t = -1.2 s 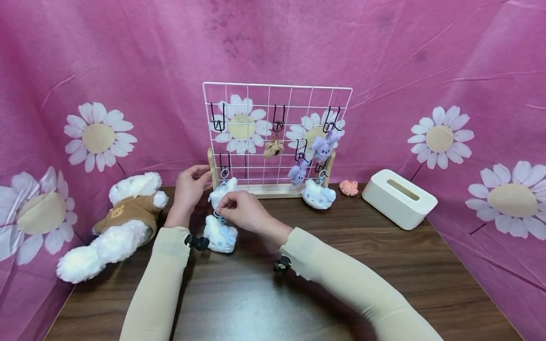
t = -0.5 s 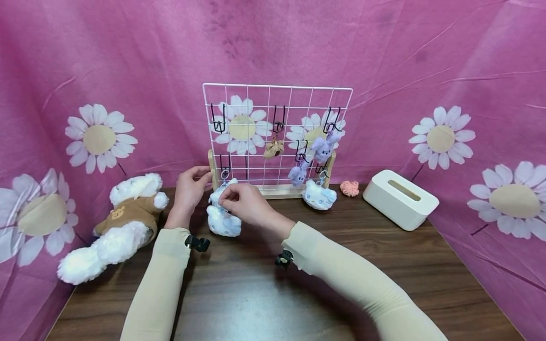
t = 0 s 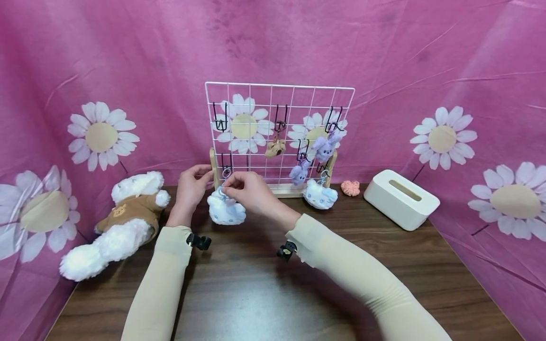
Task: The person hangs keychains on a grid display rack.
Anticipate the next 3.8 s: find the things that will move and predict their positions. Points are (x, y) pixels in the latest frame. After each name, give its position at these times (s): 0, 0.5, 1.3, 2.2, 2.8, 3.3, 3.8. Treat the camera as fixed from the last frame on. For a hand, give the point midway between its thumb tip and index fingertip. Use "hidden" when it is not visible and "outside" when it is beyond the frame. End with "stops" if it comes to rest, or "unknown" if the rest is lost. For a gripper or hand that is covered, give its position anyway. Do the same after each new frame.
white plush cat keychain: (227, 209) (225, 197) (224, 180) (222, 163) (221, 160) (222, 158) (222, 155)
right hand: (226, 190) (224, 173) (223, 150) (223, 129) (223, 127) (226, 126) (227, 122)

